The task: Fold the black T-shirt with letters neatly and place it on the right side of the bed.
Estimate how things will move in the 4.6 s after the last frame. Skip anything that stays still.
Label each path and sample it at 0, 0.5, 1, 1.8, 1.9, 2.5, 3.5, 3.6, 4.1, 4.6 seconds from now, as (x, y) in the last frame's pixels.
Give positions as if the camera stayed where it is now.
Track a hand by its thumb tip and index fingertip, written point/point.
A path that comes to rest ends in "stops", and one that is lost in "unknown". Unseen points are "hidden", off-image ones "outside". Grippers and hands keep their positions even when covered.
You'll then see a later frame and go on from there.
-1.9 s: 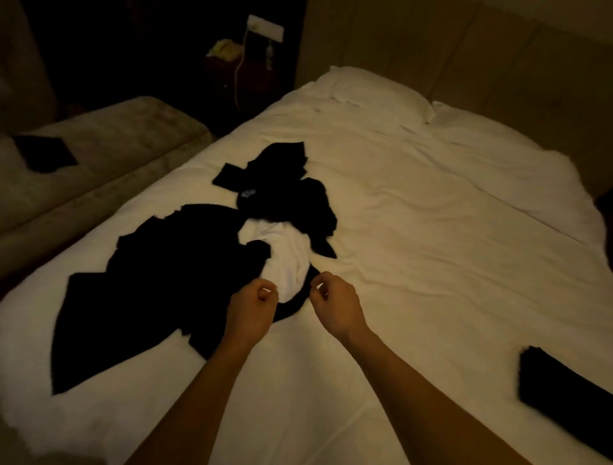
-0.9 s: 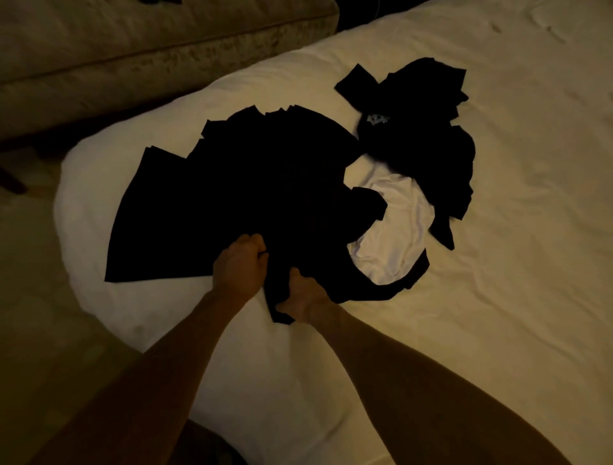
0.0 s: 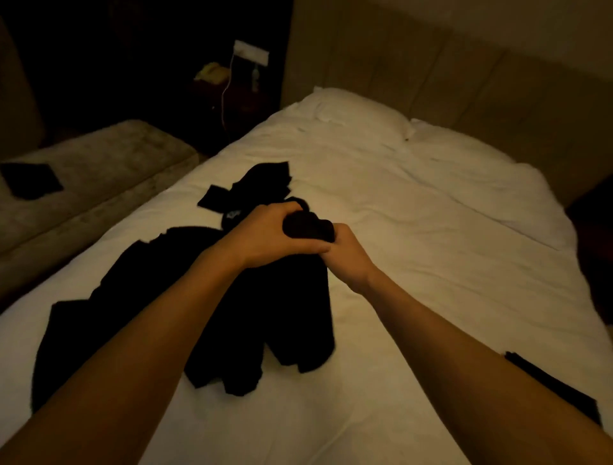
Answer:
black T-shirt with green letters: (263, 302) (467, 333) (550, 323) (532, 323) (538, 329) (493, 309) (493, 277) (491, 284) (502, 397) (499, 352)
left hand: (328, 242)/(311, 228) (478, 250)/(485, 257) outside (491, 282)/(465, 293) (468, 243)/(473, 254) outside (435, 141)/(450, 140) (440, 167)/(450, 152) (582, 300)/(532, 328) (493, 255)/(521, 256)
right hand: (304, 239)/(293, 232) (555, 258)/(557, 239) outside outside outside outside outside outside outside outside

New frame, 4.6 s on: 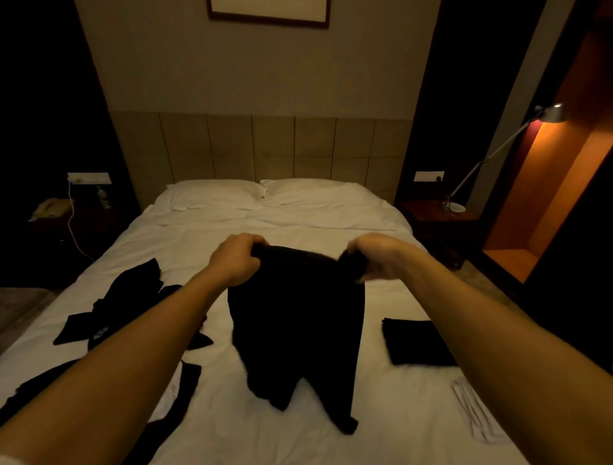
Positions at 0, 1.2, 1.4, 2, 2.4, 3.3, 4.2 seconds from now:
black T-shirt with green letters: (299, 321) (310, 284) (303, 285) (327, 309) (315, 352) outside (285, 417)
left hand: (251, 262)/(271, 254) (285, 210)/(285, 207) (278, 199)/(287, 189) (290, 198)/(294, 193) (248, 231)/(249, 235) outside (233, 315)/(235, 324)
right hand: (351, 257)/(343, 260) (293, 218)/(304, 200) (312, 222)/(307, 222) (315, 205)/(323, 199) (338, 230)/(325, 202) outside (328, 321)/(345, 317)

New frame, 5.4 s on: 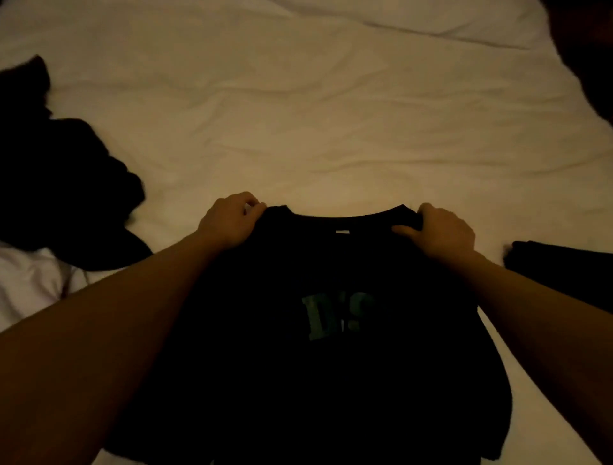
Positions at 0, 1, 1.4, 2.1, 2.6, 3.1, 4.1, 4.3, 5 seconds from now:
black T-shirt with green letters: (335, 383) (337, 452) (330, 456) (312, 453) outside (327, 408) (461, 437) (456, 435) (445, 426)
left hand: (265, 202)/(261, 210) (158, 320)/(152, 337) (127, 359)/(91, 380) (50, 272)/(24, 280) (169, 300)/(137, 302) (489, 368)/(488, 332) (571, 346)/(563, 339) (569, 353)/(588, 350) (578, 287)/(593, 296)
right hand: (394, 226)/(422, 225) (181, 384)/(216, 398) (183, 396)/(224, 432) (79, 360)/(90, 371) (226, 375)/(221, 401) (474, 405)/(472, 420) (609, 378)/outside (610, 374)/(551, 346) outside/(602, 363)

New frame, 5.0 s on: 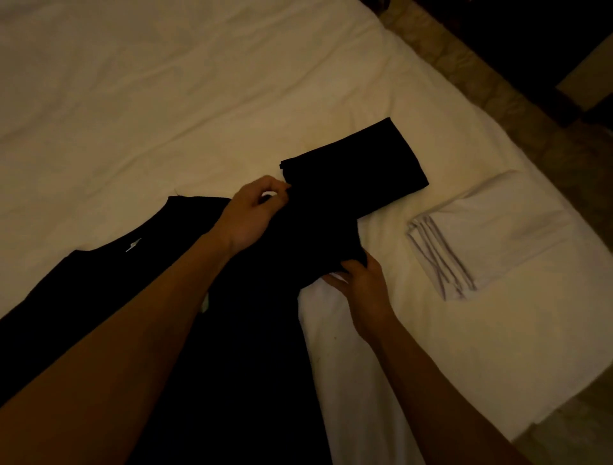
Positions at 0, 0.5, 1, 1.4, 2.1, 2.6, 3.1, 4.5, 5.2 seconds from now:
black T-shirt with green letters: (187, 364) (189, 354) (185, 365) (187, 394) (201, 408) (195, 447) outside (213, 461) (212, 455)
left hand: (285, 196)/(287, 200) (316, 186)/(335, 166) (287, 207)/(291, 202) (242, 352)/(249, 342) outside outside outside outside outside
right hand: (338, 258)/(329, 240) (357, 239)/(353, 233) (360, 258)/(366, 253) (338, 301)/(353, 286) outside outside outside outside outside

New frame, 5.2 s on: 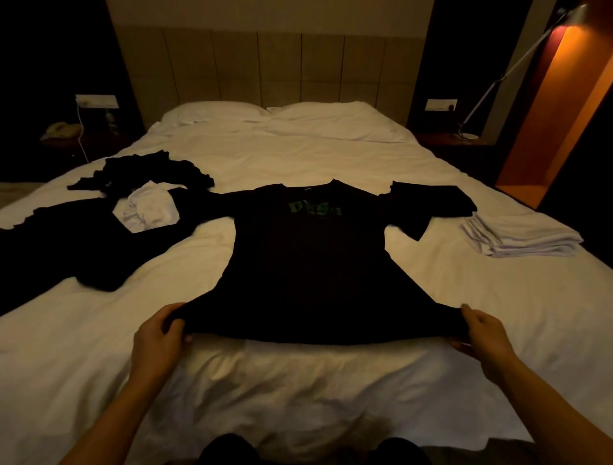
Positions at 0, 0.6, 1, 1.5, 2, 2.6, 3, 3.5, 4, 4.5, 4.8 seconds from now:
black T-shirt with green letters: (311, 261) (311, 251) (311, 253) (315, 272) (314, 272) (317, 277) (317, 277) (322, 261) (313, 245) (303, 230) (303, 220)
left hand: (180, 321)/(193, 306) (169, 310)/(182, 288) (166, 316)/(179, 294) (172, 351)/(191, 343) (176, 375)/(184, 371) (206, 274)/(212, 284) (202, 217)/(207, 219) (203, 192)/(210, 190) (202, 199)/(191, 199) (191, 187)/(188, 188) (212, 165)/(213, 166)
right hand: (461, 306)/(451, 317) (476, 303)/(475, 299) (480, 305)/(477, 297) (467, 346)/(456, 341) (470, 367)/(464, 366) (388, 288)/(382, 290) (258, 226)/(252, 227) (201, 212)/(197, 219) (205, 199)/(205, 200) (195, 203)/(197, 198) (216, 194)/(218, 193)

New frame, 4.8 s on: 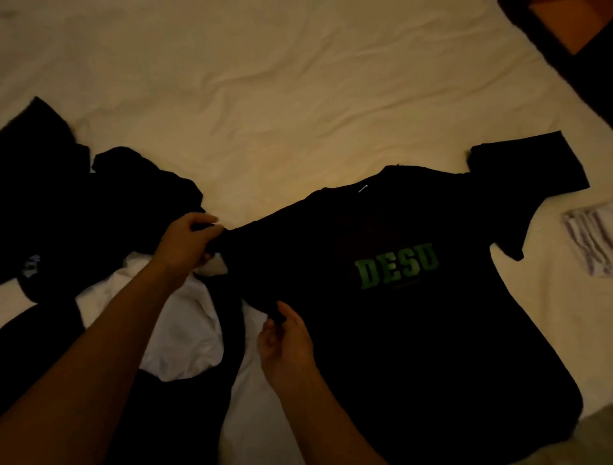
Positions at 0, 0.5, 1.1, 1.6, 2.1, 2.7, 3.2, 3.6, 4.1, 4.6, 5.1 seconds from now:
black T-shirt with green letters: (412, 321) (415, 318) (427, 313) (436, 289) (453, 291) (467, 287) (449, 288) (408, 306) (399, 313) stops
left hand: (220, 225)/(220, 222) (339, 232)/(328, 222) (383, 215)/(388, 223) (510, 178)/(506, 179) (521, 190)/(519, 185) (538, 173)/(548, 171) (463, 174)/(480, 170) (422, 202)/(409, 198) (409, 219)/(391, 200) (379, 272)/(353, 267) (356, 262)/(344, 260)
right hand: (271, 311)/(270, 305) (350, 301)/(342, 299) (393, 269)/(386, 279) (526, 239)/(508, 249) (530, 241)/(529, 243) (569, 224)/(569, 218) (504, 226)/(498, 223) (453, 251)/(459, 250) (452, 255)/(451, 261) (458, 283)/(462, 284) (420, 250)/(426, 236)

